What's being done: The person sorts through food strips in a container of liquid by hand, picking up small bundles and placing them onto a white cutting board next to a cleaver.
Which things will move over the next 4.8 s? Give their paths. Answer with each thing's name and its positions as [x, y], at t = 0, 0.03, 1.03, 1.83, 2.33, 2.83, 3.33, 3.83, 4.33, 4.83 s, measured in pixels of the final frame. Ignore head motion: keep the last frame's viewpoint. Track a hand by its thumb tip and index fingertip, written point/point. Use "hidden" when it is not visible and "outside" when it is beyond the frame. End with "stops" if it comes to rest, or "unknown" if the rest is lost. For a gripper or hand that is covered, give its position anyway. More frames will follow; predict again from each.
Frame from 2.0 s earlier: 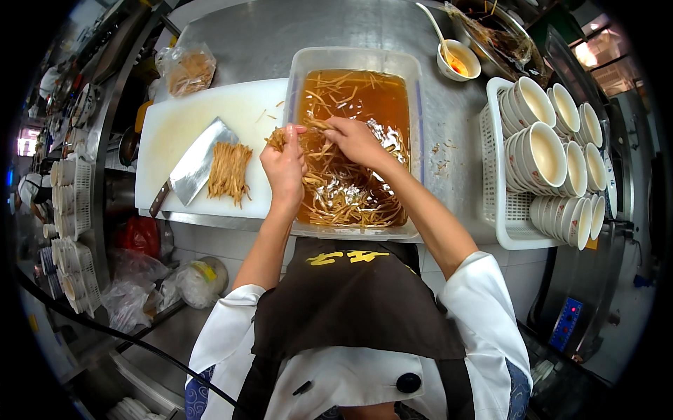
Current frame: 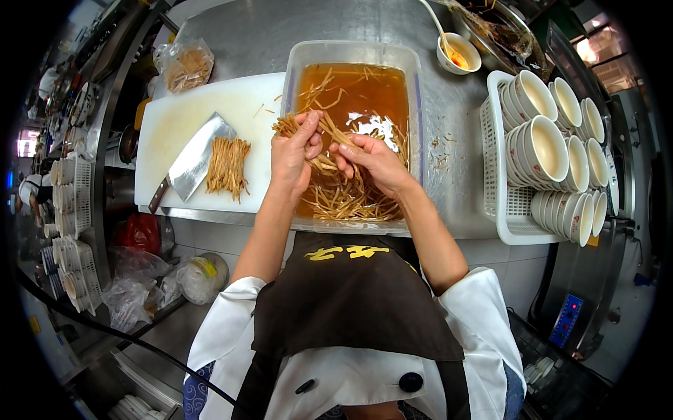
bundle of tan food strips: [301, 134] [301, 134] [291, 134] [323, 158] [311, 140] [299, 150] [290, 141] [283, 139] [287, 139] [271, 143]
left hand: [314, 115]/[320, 115] [313, 115]/[319, 114] [314, 116]/[310, 115] [345, 149]/[345, 139] [335, 128]/[333, 124] [315, 131]/[321, 130] [309, 130]/[316, 131] [306, 128]/[307, 126] [291, 118]/[299, 121] [281, 128]/[284, 136]
right hand: [344, 142]/[332, 149] [345, 141]/[333, 147] [329, 132]/[325, 130] [353, 120]/[337, 121] [345, 130]/[336, 134] [330, 151]/[325, 155] [318, 143]/[315, 143] [310, 150]/[314, 148] [314, 152]/[314, 142] [319, 118]/[324, 114]

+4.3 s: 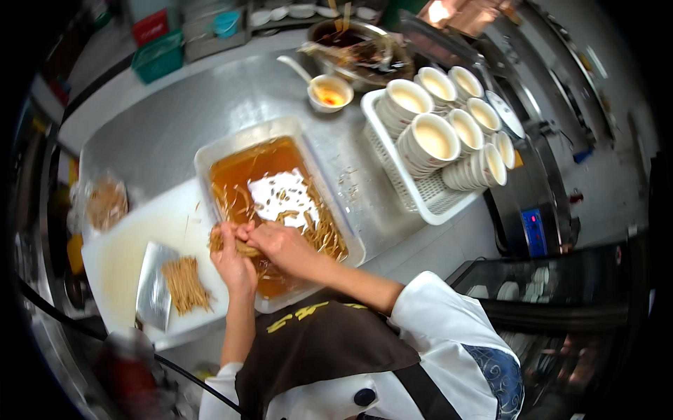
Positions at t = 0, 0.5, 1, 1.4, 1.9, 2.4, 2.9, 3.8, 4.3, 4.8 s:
bundle of tan food strips: [231, 244] [220, 252] [252, 238] [251, 249] [228, 265] [239, 245] [244, 241] [242, 241] [259, 239] [250, 243]
left hand: [226, 224]/[233, 224] [222, 237]/[227, 242] [256, 223]/[256, 216] [254, 226]/[264, 226] [222, 247]/[232, 250] [242, 224]/[249, 222] [252, 224]/[259, 227] [238, 221]/[251, 226] [271, 222]/[272, 221] [256, 223]/[258, 229]
right hand: [257, 244]/[253, 236] [242, 209]/[244, 203] [261, 218]/[251, 206] [260, 233]/[241, 208] [236, 205]/[228, 202] [267, 218]/[270, 234] [273, 238]/[274, 253] [285, 224]/[289, 233] [277, 191]/[253, 185] [277, 209]/[272, 204]

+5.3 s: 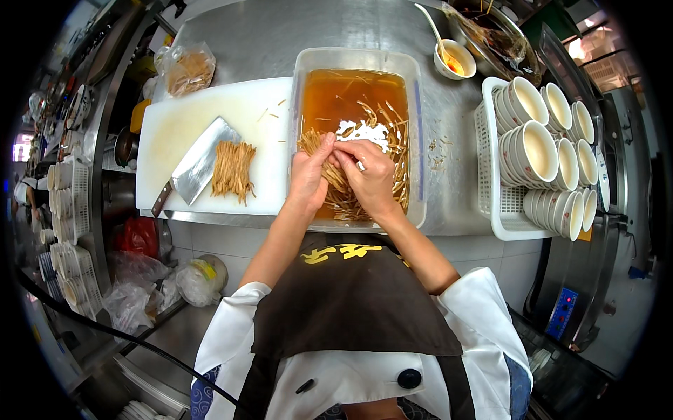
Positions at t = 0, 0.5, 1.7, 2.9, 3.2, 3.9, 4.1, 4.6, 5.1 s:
bundle of tan food strips: [319, 153] [309, 150] [309, 140] [305, 143] [291, 140] [309, 146] [284, 144] [329, 155] [341, 173]
left hand: [328, 136]/[332, 139] [312, 133]/[323, 131] [330, 132]/[330, 130] [319, 130]/[322, 131] [314, 129]/[313, 132] [333, 135]/[330, 138] [303, 128]/[303, 128] [343, 147]/[340, 143] [347, 166]/[359, 154]
right hand: [342, 153]/[342, 144] [384, 102]/[403, 86] [354, 129]/[340, 121] [347, 140]/[340, 129] [376, 130]/[372, 128] [360, 130]/[358, 121] [392, 128]/[379, 122] [385, 127]/[374, 113] [361, 138]/[343, 128]

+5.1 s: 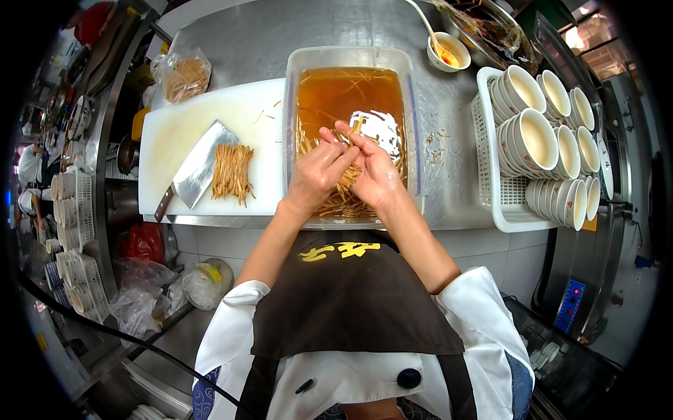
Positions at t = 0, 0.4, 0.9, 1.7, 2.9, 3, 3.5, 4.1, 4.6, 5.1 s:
bundle of tan food strips: [336, 170] [335, 169] [303, 142] [316, 144] [307, 141] [307, 141] [232, 148] [245, 161] [246, 174] [246, 174]
left hand: [342, 163]/[353, 150] [337, 164]/[341, 150] [318, 130]/[323, 131] [324, 127]/[335, 120] [299, 113]/[315, 131] [300, 113]/[315, 130] [240, 119]/[242, 124] [259, 166]/[252, 160] [299, 129]/[304, 124] [287, 130]/[302, 127]
right hand: [355, 135]/[337, 125] [349, 140]/[330, 135] [340, 140]/[339, 126] [332, 144]/[332, 131] [330, 135]/[317, 141] [330, 134]/[319, 141] [345, 104]/[352, 104] [333, 119]/[336, 120] [307, 144]/[307, 138] [338, 88]/[351, 76]

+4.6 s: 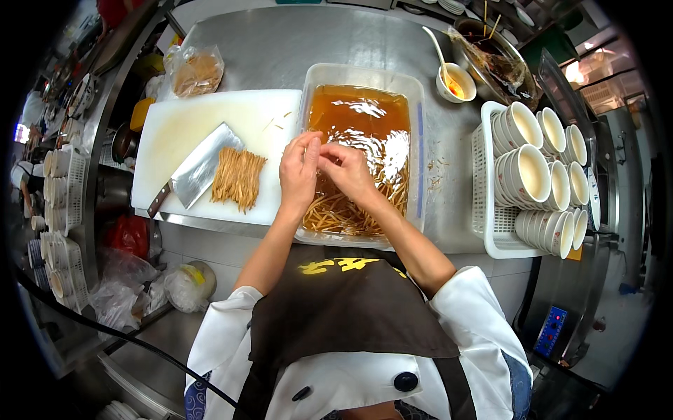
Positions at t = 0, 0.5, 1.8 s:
left hand: [312, 143]/[316, 138] [300, 142]/[315, 142] [335, 143]/[333, 139]
right hand: [317, 159]/[317, 152] [348, 107]/[360, 96] [355, 170]/[352, 153]

